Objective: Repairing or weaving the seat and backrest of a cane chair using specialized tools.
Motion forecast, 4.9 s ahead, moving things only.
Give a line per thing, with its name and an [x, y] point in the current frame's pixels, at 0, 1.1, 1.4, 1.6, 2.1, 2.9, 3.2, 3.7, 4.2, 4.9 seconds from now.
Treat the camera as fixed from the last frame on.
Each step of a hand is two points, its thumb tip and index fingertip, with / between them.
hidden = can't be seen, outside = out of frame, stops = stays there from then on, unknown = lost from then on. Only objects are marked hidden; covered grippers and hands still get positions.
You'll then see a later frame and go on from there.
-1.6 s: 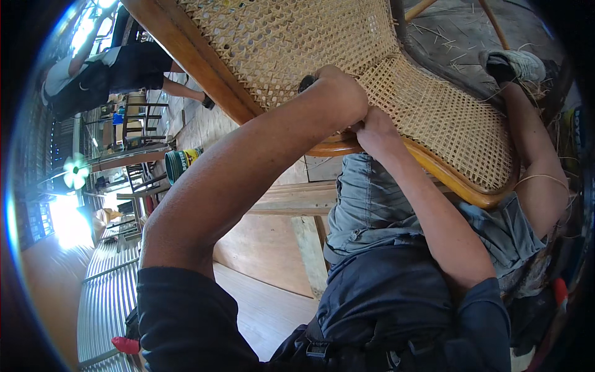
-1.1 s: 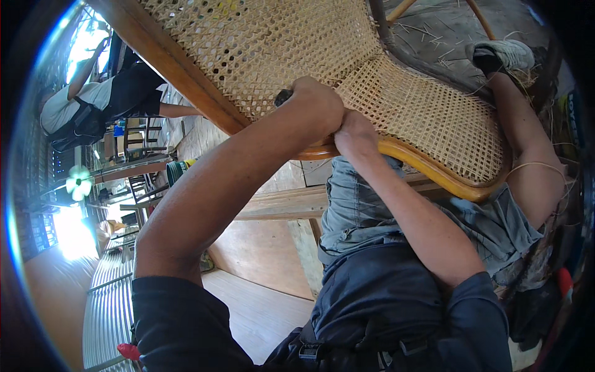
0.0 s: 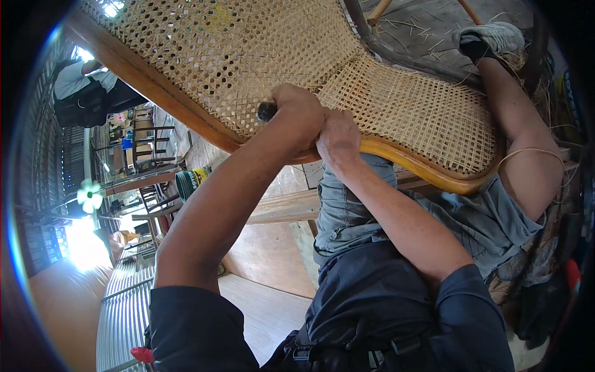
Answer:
small knife with black handle: [268, 112] [287, 132] [288, 117] [280, 125] [282, 127] [264, 137] [226, 199] hidden hidden hidden
left hand: [306, 114]/[300, 116] [301, 127]/[301, 120] [277, 130]/[275, 121] [281, 130]/[276, 123] [276, 130]/[268, 125] [267, 141]/[263, 143] [205, 177]/[216, 174] unknown
right hand: [325, 126]/[322, 122] [324, 131]/[323, 129] [328, 130]/[323, 124] [322, 129]/[319, 119] [324, 125]/[322, 120] [296, 130]/[292, 125] [311, 128]/[318, 130] [331, 129]/[333, 129] [315, 125]/[321, 122] [321, 119]/[320, 111]

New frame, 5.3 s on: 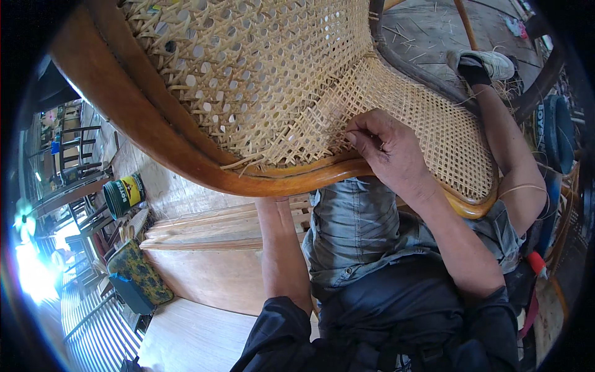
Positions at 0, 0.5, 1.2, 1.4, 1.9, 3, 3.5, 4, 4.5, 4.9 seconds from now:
small knife with black handle: hidden hidden hidden hidden hidden [374, 162] [351, 144] [351, 150] stops
right hand: [354, 136]/[355, 130] [346, 136]/[347, 130] [336, 113]/[337, 107] [336, 116]/[343, 106] [292, 144]/[295, 130] [379, 172]/[371, 180] [358, 155]/[357, 149] [356, 160]/[359, 157] [347, 165]/[351, 167] [345, 157]/[352, 165]

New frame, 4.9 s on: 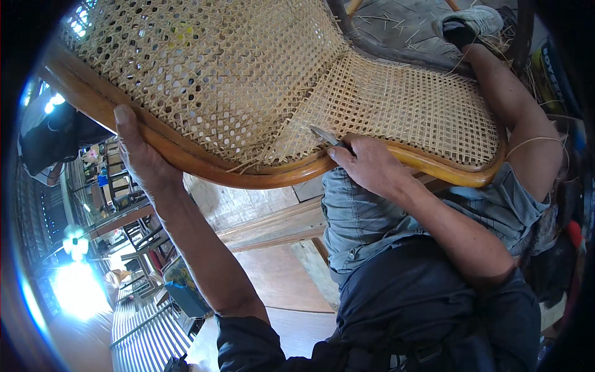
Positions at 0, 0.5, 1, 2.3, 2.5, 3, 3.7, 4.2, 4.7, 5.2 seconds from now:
small knife with black handle: [338, 143] [343, 132] [346, 132] [288, 233] [275, 228] [273, 166] [218, 138] [216, 135] [212, 138] [234, 143]
left hand: [120, 111]/[135, 91] [120, 116]/[132, 101] [119, 117]/[132, 100] [269, 228]/[297, 200] [238, 223]/[266, 205] [273, 179]/[264, 177] [267, 137]/[262, 138] [267, 138]/[261, 139] [265, 134]/[257, 136] [272, 147]/[264, 142]
right hand: [333, 149]/[347, 155] [339, 138]/[353, 151] [337, 137]/[353, 150] [303, 240]/[299, 219] [288, 152]/[285, 140] [293, 128]/[295, 131] [300, 141]/[299, 143] [293, 139]/[288, 140] stops

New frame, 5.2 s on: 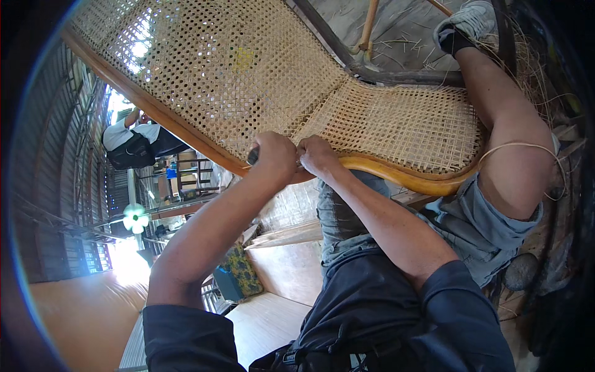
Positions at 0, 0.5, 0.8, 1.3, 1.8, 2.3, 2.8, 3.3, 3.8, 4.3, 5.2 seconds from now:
small knife with black handle: [254, 155] [239, 142] [241, 149] [252, 155] [258, 158] [244, 135] [241, 144] [237, 154] [233, 161] [195, 187] hidden
left hand: [278, 159]/[275, 156] [273, 143]/[269, 144] [273, 148]/[270, 148] [279, 163]/[276, 153] [267, 157]/[258, 158] [274, 142]/[271, 142] [275, 148]/[271, 147] [272, 153]/[269, 155] [276, 150]/[267, 153] [250, 158]/[234, 169] [256, 160]/[250, 164]
right hand: [300, 152]/[301, 153] [298, 148]/[299, 153] [298, 149]/[299, 152] [298, 147]/[298, 152] [299, 151]/[299, 154] [301, 156]/[300, 156] [299, 156]/[300, 156] [298, 155]/[297, 156] [302, 155]/[298, 152] [297, 151]/[295, 148] [285, 152]/[287, 151]

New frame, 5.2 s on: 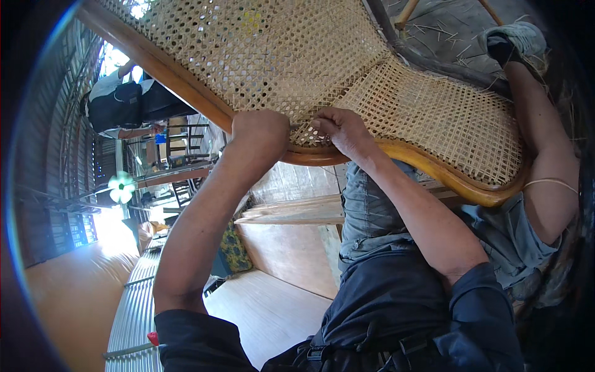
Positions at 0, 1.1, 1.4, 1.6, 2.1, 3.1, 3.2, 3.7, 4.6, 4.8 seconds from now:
small knife with black handle: hidden [244, 131] [245, 139] [242, 134] [198, 164] [319, 140] [351, 112] [356, 133] [310, 198] [316, 196]
left hand: [279, 132]/[269, 136] [296, 126]/[289, 127] [297, 128]/[289, 132] [296, 124]/[287, 127] [267, 131]/[252, 141] [312, 108]/[308, 123] [295, 121]/[283, 120] [294, 135]/[294, 132] [296, 185]/[316, 175] [309, 180]/[324, 179]
right hand: [313, 126]/[314, 125] [319, 132]/[319, 133] [316, 131]/[317, 129] [318, 134]/[318, 129] [318, 126]/[316, 123] [323, 123]/[315, 146] [347, 104]/[342, 124] [353, 144]/[359, 132] [328, 183]/[326, 172] [330, 127]/[328, 120]

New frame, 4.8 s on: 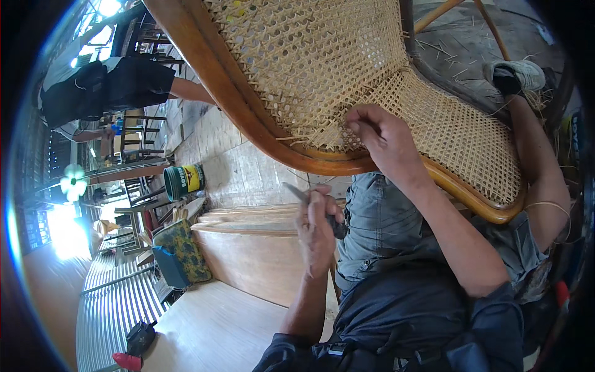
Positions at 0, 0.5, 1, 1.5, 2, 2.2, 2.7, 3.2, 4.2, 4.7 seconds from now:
small knife with black handle: [321, 210] [339, 192] [300, 130] [232, 125] [244, 115] [256, 112] [262, 87] [261, 85] hidden hidden
left hand: [314, 192]/[329, 191] [345, 198]/[349, 192] [278, 139]/[273, 137] [299, 123]/[292, 127] [307, 121]/[298, 125] [308, 125]/[301, 127] [312, 114]/[304, 117] [308, 113]/[301, 114] [303, 125]/[289, 113] [294, 123]/[292, 120]
right hand: [352, 130]/[349, 122] [333, 120]/[331, 113] [336, 107]/[331, 111] [333, 129]/[328, 131] [335, 123]/[328, 125] [329, 125]/[325, 127] [327, 128]/[324, 131] [324, 135]/[323, 135] [328, 141]/[324, 141] [327, 139]/[326, 142]

